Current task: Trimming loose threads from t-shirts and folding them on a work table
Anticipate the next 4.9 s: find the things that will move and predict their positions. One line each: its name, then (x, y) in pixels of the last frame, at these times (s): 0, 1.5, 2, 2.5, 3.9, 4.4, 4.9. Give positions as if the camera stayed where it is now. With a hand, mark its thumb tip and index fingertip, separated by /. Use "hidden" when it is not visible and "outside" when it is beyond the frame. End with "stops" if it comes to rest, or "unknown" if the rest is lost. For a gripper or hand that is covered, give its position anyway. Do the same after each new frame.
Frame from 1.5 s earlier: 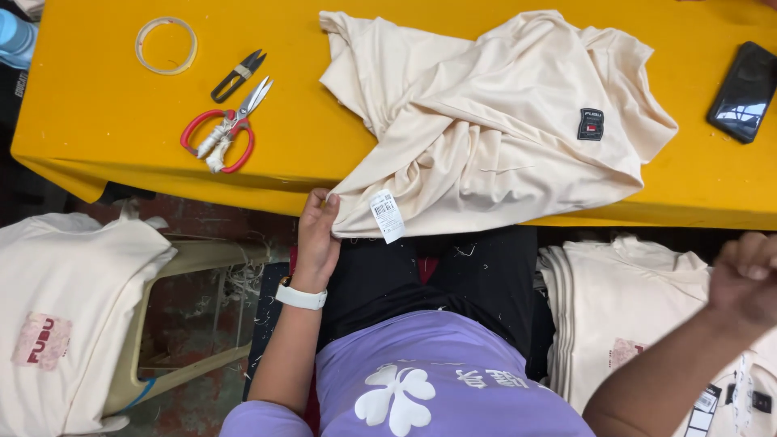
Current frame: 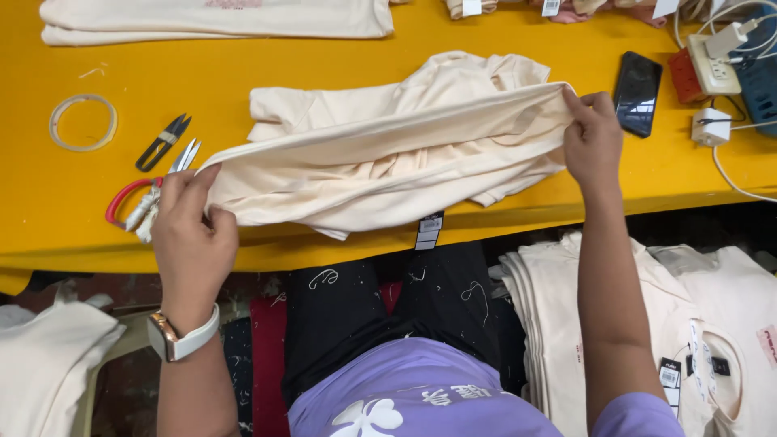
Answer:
cream FUBU t-shirt: (395, 152) (484, 37) hidden hidden (400, 125) (422, 16) (437, 65)
right hand: (583, 122)/(565, 89) (745, 120)/(721, 95) unknown

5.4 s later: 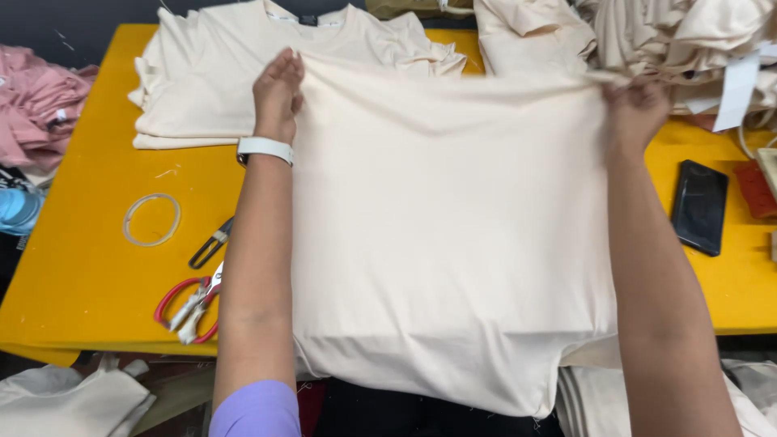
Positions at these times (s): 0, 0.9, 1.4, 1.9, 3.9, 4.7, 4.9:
cream FUBU t-shirt: (452, 237) (459, 229) (471, 321) (479, 372) outside outside outside
left hand: (295, 67)/(288, 49) (302, 399)/(245, 361) (175, 394)/(155, 391) outside unknown
right hand: (614, 87)/(626, 80) (615, 399)/(610, 364) unknown

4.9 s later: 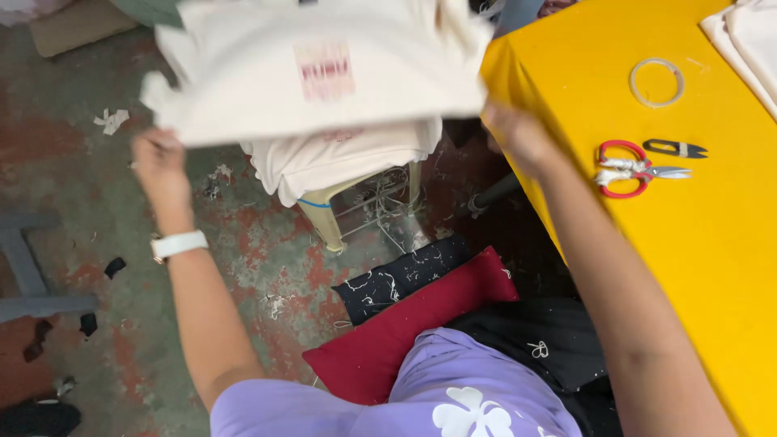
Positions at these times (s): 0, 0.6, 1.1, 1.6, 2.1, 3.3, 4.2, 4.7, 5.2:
cream FUBU t-shirt: (318, 73) (452, 110) stops
left hand: (173, 142)/(168, 141) (549, 402)/(535, 385) outside outside outside outside outside outside outside
right hand: (486, 118)/(497, 99) outside outside outside outside outside outside outside outside

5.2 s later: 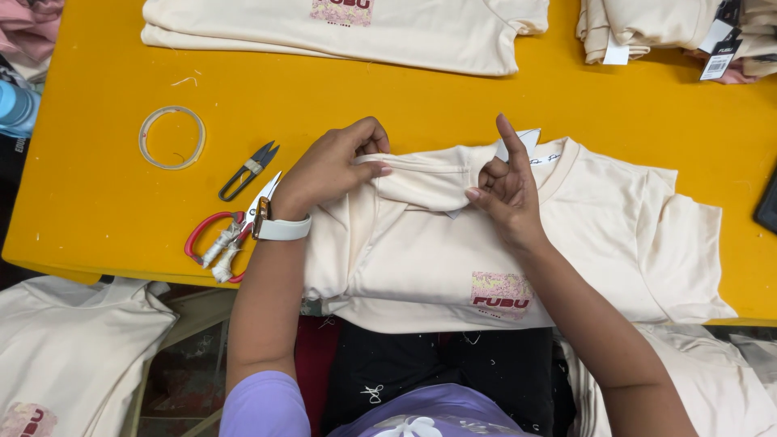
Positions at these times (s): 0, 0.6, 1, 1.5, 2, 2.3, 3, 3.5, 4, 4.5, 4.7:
thin roll of tape: (171, 137) (171, 137) (171, 137) (165, 132) (489, 162) (479, 166) (473, 183) (471, 182) stops
black thread snips: (249, 171) (249, 171) (249, 171) (249, 171) (249, 171) (249, 171) (249, 171) (288, 173) (297, 143) (455, 183) (461, 183)
left hand: (382, 171)/(384, 153) (373, 162)/(377, 142) (349, 152)/(350, 132) (164, 163)/(168, 158) (469, 181)/(467, 170) (466, 191)/(464, 182) (349, 162)/(342, 145) (284, 163)/(258, 158) (300, 152)/(287, 149) (460, 198)/(447, 178) (466, 195)/(453, 175)
right hand: (472, 191)/(507, 125) (474, 189)/(506, 123) (471, 176)/(495, 117) (466, 173)/(462, 165) (501, 179)/(509, 166) (491, 176)/(489, 176) stops

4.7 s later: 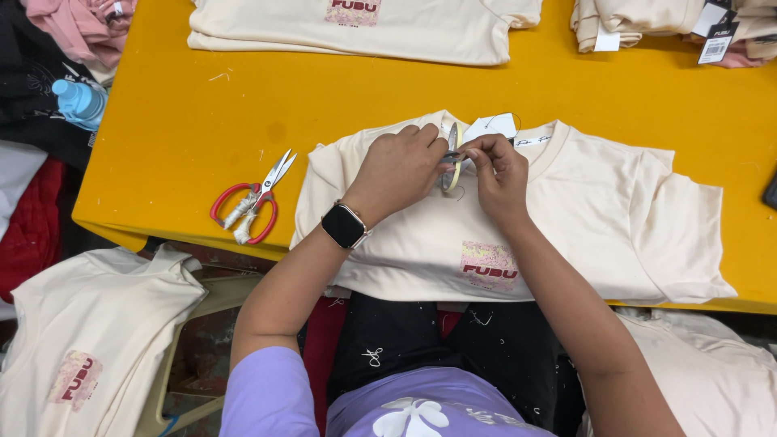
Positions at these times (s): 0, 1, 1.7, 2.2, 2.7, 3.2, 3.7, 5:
thin roll of tape: (452, 158) (309, 80) (289, 96) stops
black thread snips: (447, 159) (343, 91) (387, 111) (387, 125) (391, 130) (404, 136) (410, 136) (418, 133)
left hand: (447, 166)/(436, 149) (354, 103)/(337, 90) (405, 110)/(407, 116) (409, 123)/(408, 130) (418, 133)/(416, 138) (428, 139)/(426, 141) (431, 138)/(425, 144) (430, 141)/(419, 119)
right hand: (472, 145)/(467, 150) (487, 155)/(494, 138) (451, 134)/(465, 132) (445, 177)/(465, 136) (434, 154)/(434, 126) (456, 166)/(463, 122) (452, 167)/(456, 125) (515, 217)/(508, 209)

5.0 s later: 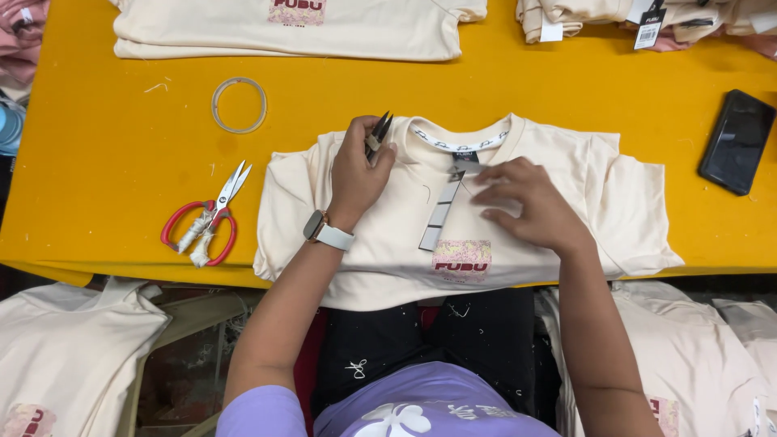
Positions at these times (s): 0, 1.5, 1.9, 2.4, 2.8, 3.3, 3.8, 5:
black thread snips: (378, 136) (455, 150) (449, 162) (457, 152) (457, 150) (460, 148) (432, 123) (453, 147)
left hand: (390, 143)/(377, 121) (445, 158)/(441, 145) (446, 167)/(445, 155) (452, 160)/(445, 148) (453, 156)/(445, 148) (455, 157)/(447, 147) (429, 129)/(422, 124) (448, 154)/(441, 145)
right hand: (482, 212)/(474, 206) (483, 143)/(483, 142) (473, 150)/(469, 147) (479, 142)/(482, 146) (479, 143)/(481, 144) (477, 142)/(481, 144) (467, 140)/(464, 156) (464, 139)/(466, 143)

